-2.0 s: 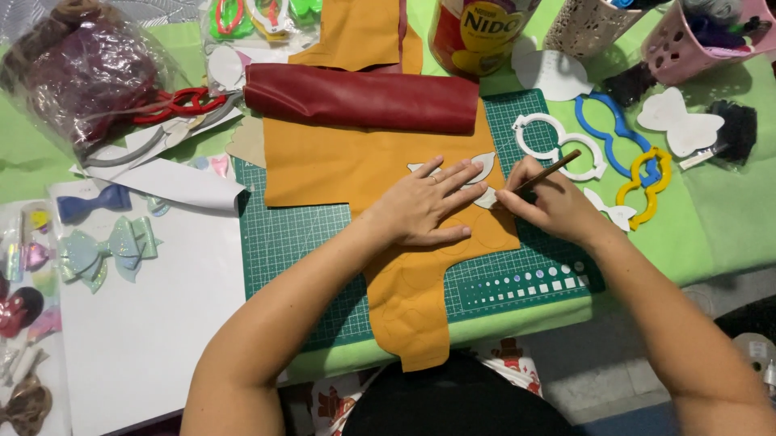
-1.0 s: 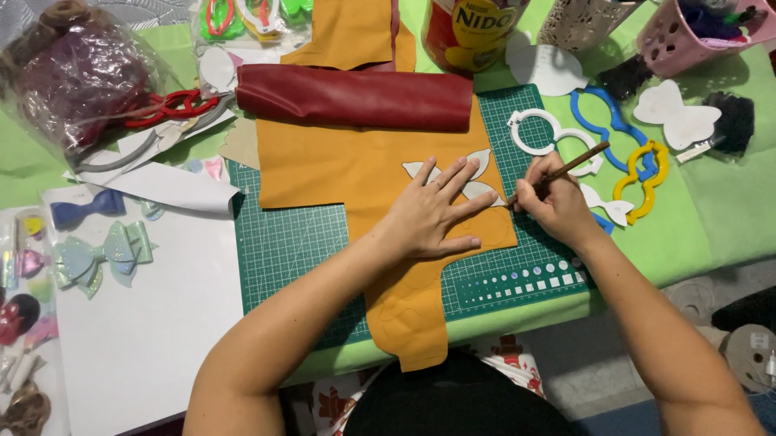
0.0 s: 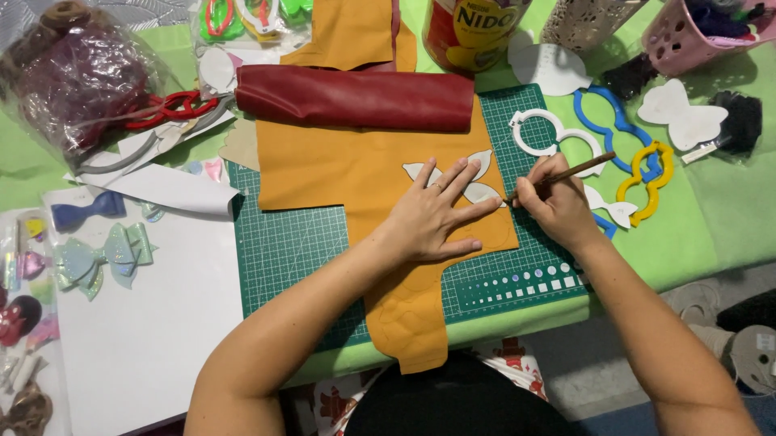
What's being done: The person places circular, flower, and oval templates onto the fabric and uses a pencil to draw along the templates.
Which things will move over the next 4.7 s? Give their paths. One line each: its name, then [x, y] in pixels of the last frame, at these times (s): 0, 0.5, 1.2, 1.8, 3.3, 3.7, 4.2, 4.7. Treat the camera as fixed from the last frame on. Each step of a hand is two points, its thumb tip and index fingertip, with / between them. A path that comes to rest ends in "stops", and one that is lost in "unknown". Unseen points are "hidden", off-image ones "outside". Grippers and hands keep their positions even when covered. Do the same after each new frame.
brown pencil: [561, 177] [526, 165] [516, 189] [517, 195] [462, 197] [468, 191] [488, 156] [513, 148]
left hand: [482, 246]/[503, 199] [482, 246]/[499, 204] [467, 220]/[488, 203] [430, 210]/[445, 196] [432, 210]/[442, 197] [431, 210]/[438, 198] [431, 210]/[445, 196] [431, 211]/[448, 195]
right hand: [515, 178]/[530, 181] [488, 169]/[502, 170] [482, 196]/[475, 165] [483, 199]/[478, 171] [431, 205]/[444, 202] [433, 206]/[448, 202] [455, 180]/[467, 177] [474, 156]/[487, 150]

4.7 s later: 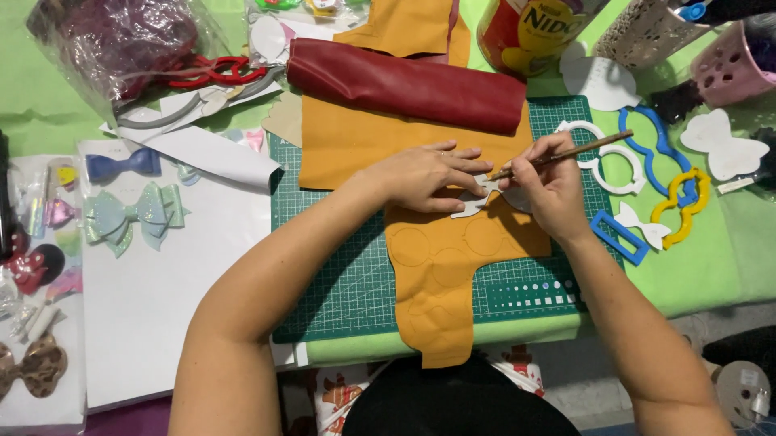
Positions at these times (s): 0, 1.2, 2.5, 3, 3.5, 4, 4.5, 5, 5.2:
brown pencil: [560, 156] [528, 182] [556, 159] [527, 190] [516, 196] [511, 196] [506, 209] stops
right hand: [519, 159]/[532, 155] [495, 174]/[511, 176] [511, 154]/[528, 155] [475, 186]/[495, 187] [471, 193]/[490, 193] [467, 198]/[485, 199] [464, 206]/[480, 205] stops

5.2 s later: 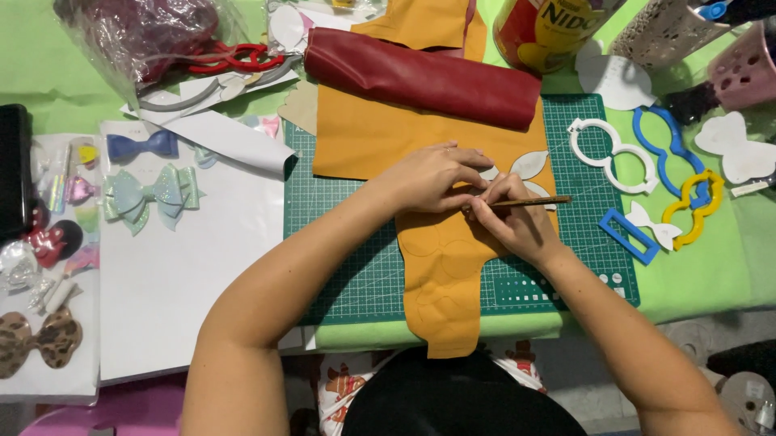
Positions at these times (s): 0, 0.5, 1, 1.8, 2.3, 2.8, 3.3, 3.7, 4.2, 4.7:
brown pencil: [519, 202] [577, 166] [547, 152] [529, 145] [516, 134] [502, 131] stops
grey-white four-petal bow template: [504, 182] [503, 180] [495, 181] [488, 183] [491, 182] [487, 184] stops
left hand: [474, 203]/[485, 188] [475, 202]/[485, 189] [472, 200]/[477, 192] [471, 201]/[475, 191] [482, 207]/[487, 182] [488, 211]/[479, 189] [502, 221]/[483, 187] [496, 224]/[483, 187] [494, 231]/[481, 190] [493, 230]/[481, 190]
right hand: [472, 202]/[489, 203] [528, 153]/[545, 161] [503, 159]/[519, 162] [488, 161]/[503, 159] [475, 162]/[489, 154] [466, 159]/[478, 152] [460, 149]/[474, 143] [462, 159]/[476, 151] [458, 144]/[474, 143] [454, 143]/[469, 141]

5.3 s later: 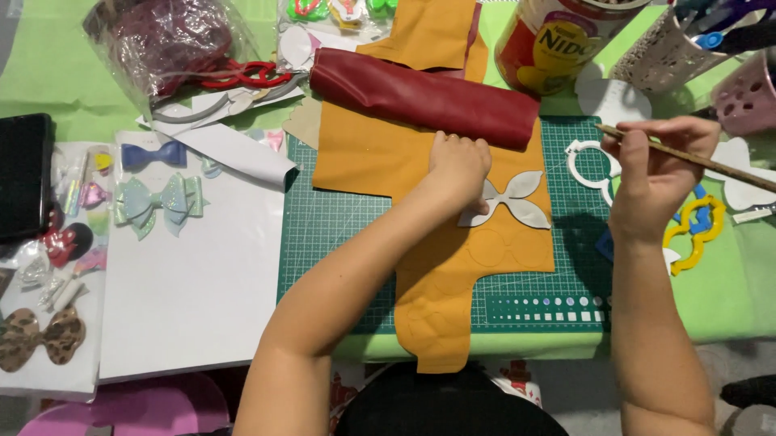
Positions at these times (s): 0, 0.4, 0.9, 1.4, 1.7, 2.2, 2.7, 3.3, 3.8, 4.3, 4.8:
brown pencil: [687, 157] [724, 255] [699, 300] [603, 315] [530, 294] [502, 293] [478, 333] [542, 271] [589, 64] [596, 200] [616, 248]
grey-white four-petal bow template: [502, 197] [459, 137] [317, 190] [333, 315] [281, 322] [232, 303] [279, 274] [353, 272] [410, 309] [490, 227] [495, 228]
mustard fabric sheet with rolled dark red end: [428, 177] [428, 177] [428, 177] [428, 177] [428, 177] [428, 177] [422, 178] [413, 248] [419, 212] [433, 227] [433, 227]
left hand: [489, 216]/[471, 159] [458, 148]/[446, 145] [320, 206]/[320, 180] [339, 329]/[347, 319] [286, 329]/[290, 319] [242, 311]/[252, 304] [282, 283]/[286, 281] [355, 286]/[357, 285] [405, 316]/[406, 316] [488, 231]/[484, 228] [499, 227]/[487, 226]
right hand: [636, 127]/[663, 130] [697, 228]/[717, 233] [653, 265]/[672, 266] [575, 288]/[576, 265] [486, 296]/[482, 270] [464, 338]/[451, 279] [458, 319]/[429, 310] [492, 324]/[484, 298] [525, 80]/[528, 54] [542, 213]/[556, 160] [559, 252]/[556, 237]

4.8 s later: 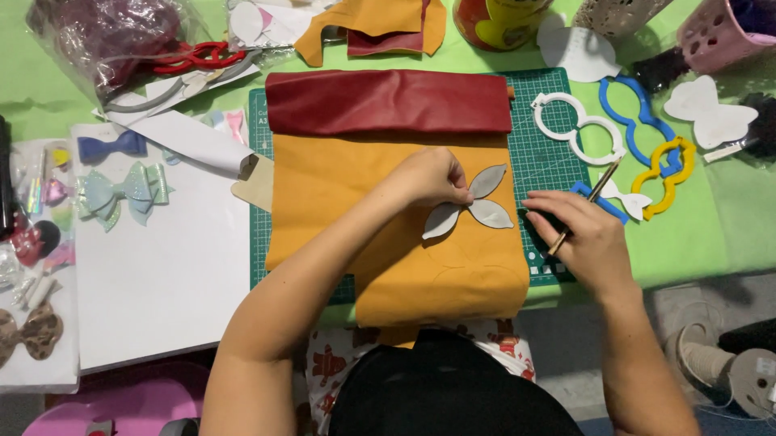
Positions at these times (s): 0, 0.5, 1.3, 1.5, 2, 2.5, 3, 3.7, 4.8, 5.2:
brown pencil: [583, 208] [574, 226] [566, 228] [566, 227] [563, 227] [559, 197] [552, 194] [516, 156] [471, 158] [473, 163]
left hand: [472, 200]/[460, 199] [474, 204]/[465, 199] [463, 205]/[455, 184] [457, 206]/[454, 182] [456, 196]/[464, 168] [490, 277]/[484, 211] [493, 280]/[484, 222] [501, 259]/[477, 213] [492, 249]/[464, 217] [492, 249]/[465, 221]
right hand: [529, 218]/[524, 203] [534, 230]/[516, 221] [528, 233]/[510, 229] [528, 233]/[509, 227] [523, 237]/[508, 231] [505, 227]/[517, 186] [496, 228]/[502, 190] [484, 169]/[504, 153] [428, 169]/[444, 166] [432, 170]/[448, 168]

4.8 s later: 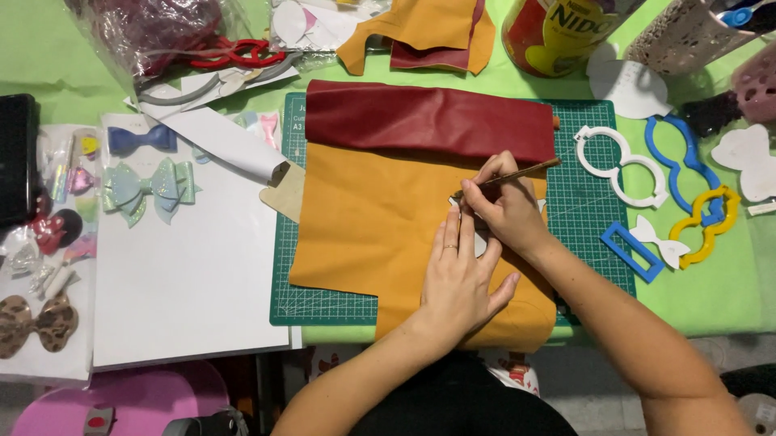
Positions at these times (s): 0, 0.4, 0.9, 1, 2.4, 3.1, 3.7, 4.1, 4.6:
brown pencil: [507, 178] [509, 183] [516, 195] [525, 197] [507, 184] [565, 194] [554, 200] [570, 183] [567, 242]
left hand: [518, 274]/[492, 237] [518, 274]/[492, 241] [517, 274]/[493, 238] [517, 274]/[493, 236] [517, 277]/[499, 242] [524, 280]/[510, 231] [527, 273]/[508, 229] [525, 269]/[507, 228] [533, 283]/[510, 226]
right hand: [460, 184]/[476, 182] [464, 185]/[481, 185] [471, 195]/[489, 193] [482, 196]/[498, 195] [477, 196]/[494, 191] [508, 206]/[528, 204] [505, 213]/[521, 209] [520, 196]/[539, 192] [537, 225]/[536, 210]

